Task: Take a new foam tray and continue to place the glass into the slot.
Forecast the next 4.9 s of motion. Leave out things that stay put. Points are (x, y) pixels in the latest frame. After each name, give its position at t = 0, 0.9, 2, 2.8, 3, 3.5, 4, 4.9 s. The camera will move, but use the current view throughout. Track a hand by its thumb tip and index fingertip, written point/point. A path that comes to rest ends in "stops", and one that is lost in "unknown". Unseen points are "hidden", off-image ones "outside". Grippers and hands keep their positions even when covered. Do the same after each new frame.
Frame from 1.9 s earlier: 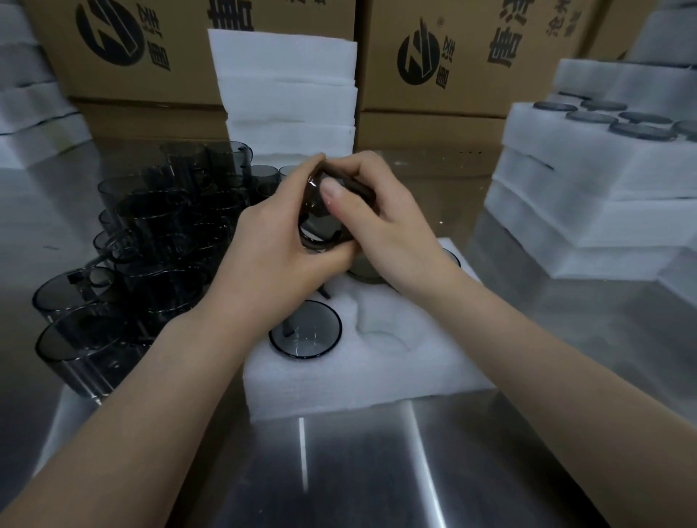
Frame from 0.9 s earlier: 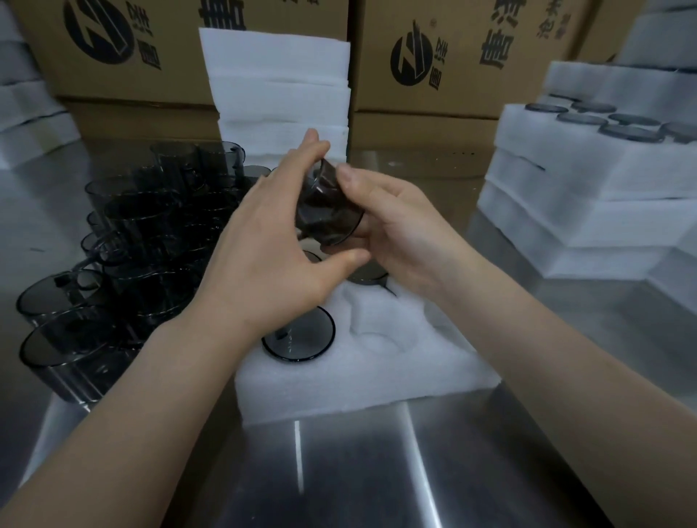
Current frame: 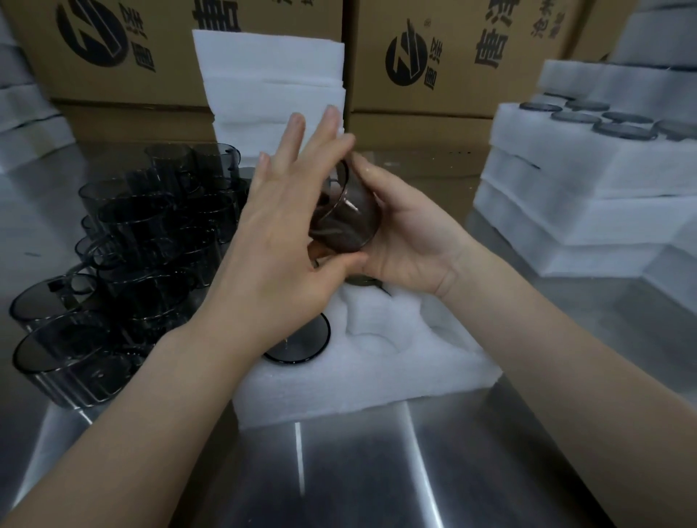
smoky glass mug: (342, 207) (325, 210) (283, 197) (306, 207) (291, 203) (338, 211) (385, 305) (372, 331)
left hand: (366, 256)/(347, 132) (367, 243)/(310, 134) (298, 180)/(298, 177) (344, 216)/(312, 166) (344, 207)/(279, 174) (349, 261)/(346, 170) (303, 253)/(310, 233) (294, 255)/(314, 238)
right hand: (337, 166)/(294, 190) (338, 181)/(326, 177) (339, 181)/(331, 207) (347, 153)/(366, 236) (336, 165)/(336, 195) (314, 222)/(310, 192) (383, 342)/(319, 261) (330, 360)/(323, 272)

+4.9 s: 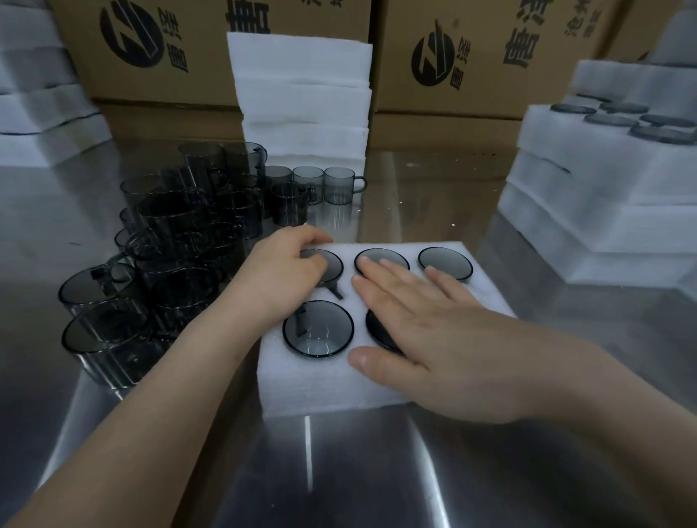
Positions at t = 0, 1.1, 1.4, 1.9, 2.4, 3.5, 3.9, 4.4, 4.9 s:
smoky glass mug: (244, 163) (240, 161) (249, 164) (304, 170) (332, 214) (336, 201) (347, 218) (351, 211) (336, 199)
left hand: (318, 253)/(338, 237) (312, 257)/(337, 236) (314, 254)/(336, 240) (337, 234)/(296, 169) (359, 249)/(333, 194) (367, 239)/(348, 175) (376, 256)/(366, 193) (374, 249)/(356, 180) (364, 233)/(345, 164)
right hand: (354, 355)/(347, 269) (262, 165)/(260, 171) (273, 167)/(267, 163) (333, 170)/(333, 171) (338, 242)/(362, 191) (366, 207)/(360, 188) (340, 219)/(383, 204) (381, 182)/(367, 172) (381, 185)/(388, 217)

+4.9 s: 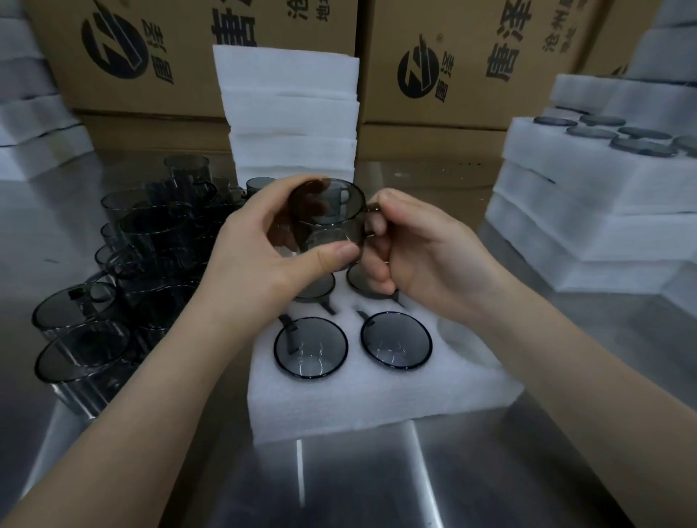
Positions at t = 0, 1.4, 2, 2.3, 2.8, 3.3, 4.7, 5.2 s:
smoky glass mug: (328, 217) (352, 226) (363, 234) (363, 230) (374, 232) (369, 229) (369, 234) (355, 209)
left hand: (356, 249)/(336, 179) (333, 223)/(314, 166) (386, 270)/(375, 183) (382, 274)/(374, 181) (357, 281)/(385, 183) (401, 282)/(378, 177) (391, 274)/(388, 153) (400, 260)/(346, 170)
right hand: (373, 199)/(381, 232) (370, 193)/(354, 187) (381, 189)/(346, 209) (376, 184)/(333, 204) (382, 182)/(347, 212) (378, 181)/(329, 204) (394, 183)/(408, 223) (359, 222)/(353, 196)

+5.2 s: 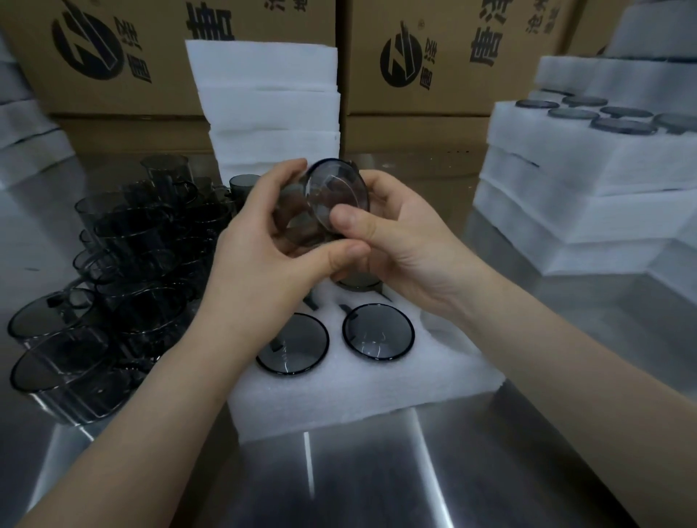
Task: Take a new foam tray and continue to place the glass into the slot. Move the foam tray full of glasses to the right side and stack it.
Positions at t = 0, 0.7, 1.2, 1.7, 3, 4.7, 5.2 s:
smoky glass mug: (378, 332) (378, 332) (378, 332) (378, 332) (378, 332) hidden (671, 3)
smoky glass mug: (329, 201) (322, 204) (315, 208) (322, 204) (451, 314) hidden outside
white foam tray: (360, 343) (360, 343) (360, 343) (360, 343) (360, 343) hidden (669, 31)
left hand: (374, 251)/(319, 162) (365, 245)/(315, 166) (361, 240)/(315, 170) (315, 245)/(281, 116) (319, 256)/(319, 243) unknown
right hand: (333, 215)/(328, 188) (354, 169)/(321, 199) (324, 201)/(336, 213) (295, 250)/(310, 166) (428, 324)/(422, 248) unknown

